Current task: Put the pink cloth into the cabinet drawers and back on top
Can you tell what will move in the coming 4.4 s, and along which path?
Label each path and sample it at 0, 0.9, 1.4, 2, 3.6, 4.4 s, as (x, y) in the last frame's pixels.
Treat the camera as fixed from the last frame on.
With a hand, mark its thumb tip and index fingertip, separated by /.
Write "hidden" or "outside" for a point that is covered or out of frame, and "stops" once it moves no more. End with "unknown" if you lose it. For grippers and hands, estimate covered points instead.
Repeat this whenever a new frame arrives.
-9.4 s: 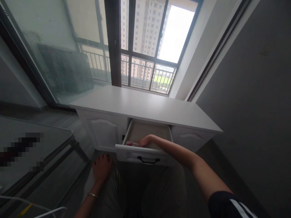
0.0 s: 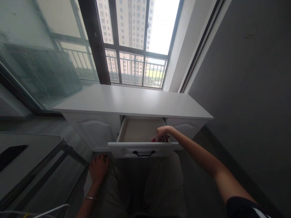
pink cloth: hidden (184, 141) (186, 142) (179, 143) (177, 150) (179, 151)
white drawer with black handle: (143, 150) (142, 149) (144, 139) (144, 124) stops
white drawer with black handle: hidden hidden hidden (143, 137) (142, 137) (143, 150)
left hand: (106, 157)/(106, 155) (149, 157)/(149, 155) (149, 145)/(149, 142) (147, 130)/(147, 125) (146, 145)/(146, 138) (144, 161)/(146, 154)

